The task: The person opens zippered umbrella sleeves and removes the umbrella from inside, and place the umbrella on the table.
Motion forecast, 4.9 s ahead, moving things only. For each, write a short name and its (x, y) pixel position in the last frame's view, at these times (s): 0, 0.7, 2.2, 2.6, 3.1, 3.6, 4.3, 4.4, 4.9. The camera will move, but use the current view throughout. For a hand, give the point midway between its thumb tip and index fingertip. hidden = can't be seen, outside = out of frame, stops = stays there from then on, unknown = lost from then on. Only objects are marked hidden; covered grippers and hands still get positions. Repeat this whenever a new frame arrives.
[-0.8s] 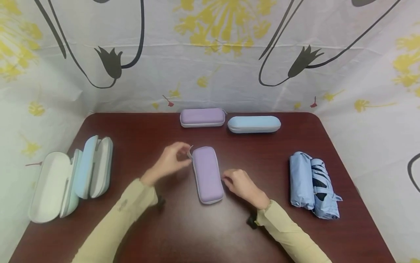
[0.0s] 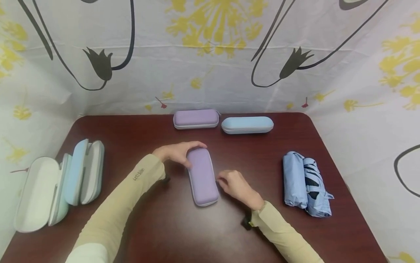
left hand: (202, 157) (201, 161) (192, 165) (191, 167) (190, 169) (190, 171) (190, 172) (189, 172) (184, 175)
right hand: (221, 180) (221, 180) (236, 184) (236, 183) (236, 185) (237, 186) (230, 190) stops

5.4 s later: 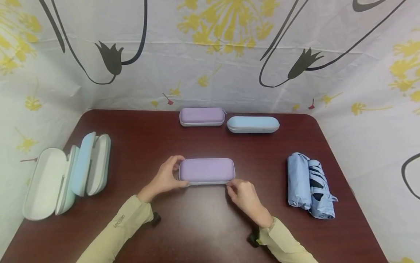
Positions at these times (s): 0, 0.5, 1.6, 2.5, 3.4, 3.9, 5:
left hand: (190, 172) (190, 171) (190, 171) (189, 171) (192, 160) (198, 153) (202, 168)
right hand: (232, 187) (225, 187) (210, 188) (221, 163) (230, 170) (223, 187) (222, 177)

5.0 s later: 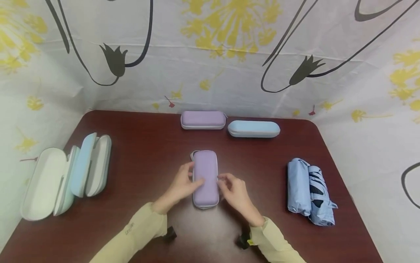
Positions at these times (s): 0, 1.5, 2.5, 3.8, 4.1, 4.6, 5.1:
purple zippered umbrella case: (205, 179) (202, 178) (196, 178) (194, 176) stops
left hand: (202, 171) (201, 176) (189, 181) stops
right hand: (222, 181) (220, 184) (218, 180) (207, 171) (208, 171) (209, 170) (210, 167)

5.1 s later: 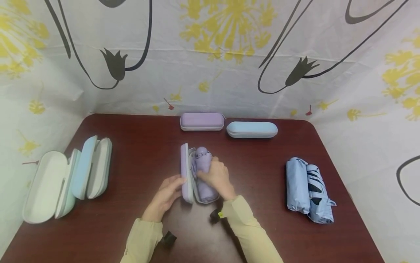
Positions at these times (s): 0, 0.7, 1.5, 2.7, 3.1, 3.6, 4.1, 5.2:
purple zippered umbrella case: (192, 175) (168, 164) (131, 156) stops
folded purple umbrella: (205, 175) (241, 165) (275, 173) (277, 176) stops
left hand: (190, 179) (161, 168) (125, 158) (130, 160) (129, 152) (167, 135) (179, 121) (190, 123)
right hand: (209, 168) (247, 157) (282, 168) (283, 167) (277, 161) (241, 150) (224, 140) (221, 141)

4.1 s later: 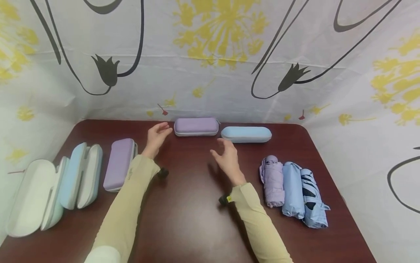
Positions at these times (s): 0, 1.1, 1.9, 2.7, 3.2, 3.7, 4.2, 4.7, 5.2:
purple zippered umbrella case: (196, 127) (196, 127) (192, 137) (190, 155) (191, 163) (191, 171) (192, 175) stops
left hand: (173, 127) (184, 128) (178, 138) (176, 155) (177, 165) (176, 172) (177, 176) (184, 175) (186, 174)
right hand: (219, 145) (216, 146) (218, 150) (218, 159) (219, 167) (219, 174) (222, 179) (224, 170) (221, 165)

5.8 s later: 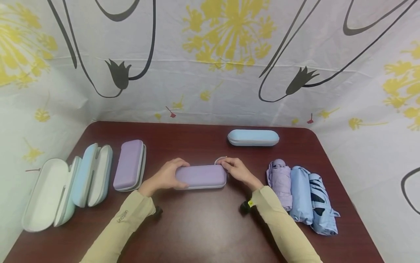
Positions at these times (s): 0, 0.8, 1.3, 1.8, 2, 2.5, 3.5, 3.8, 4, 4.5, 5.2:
right hand: (223, 164) (223, 167) (223, 168) (223, 168) (223, 168) (223, 168) (226, 167) (231, 170) (232, 173) (233, 176) (231, 177)

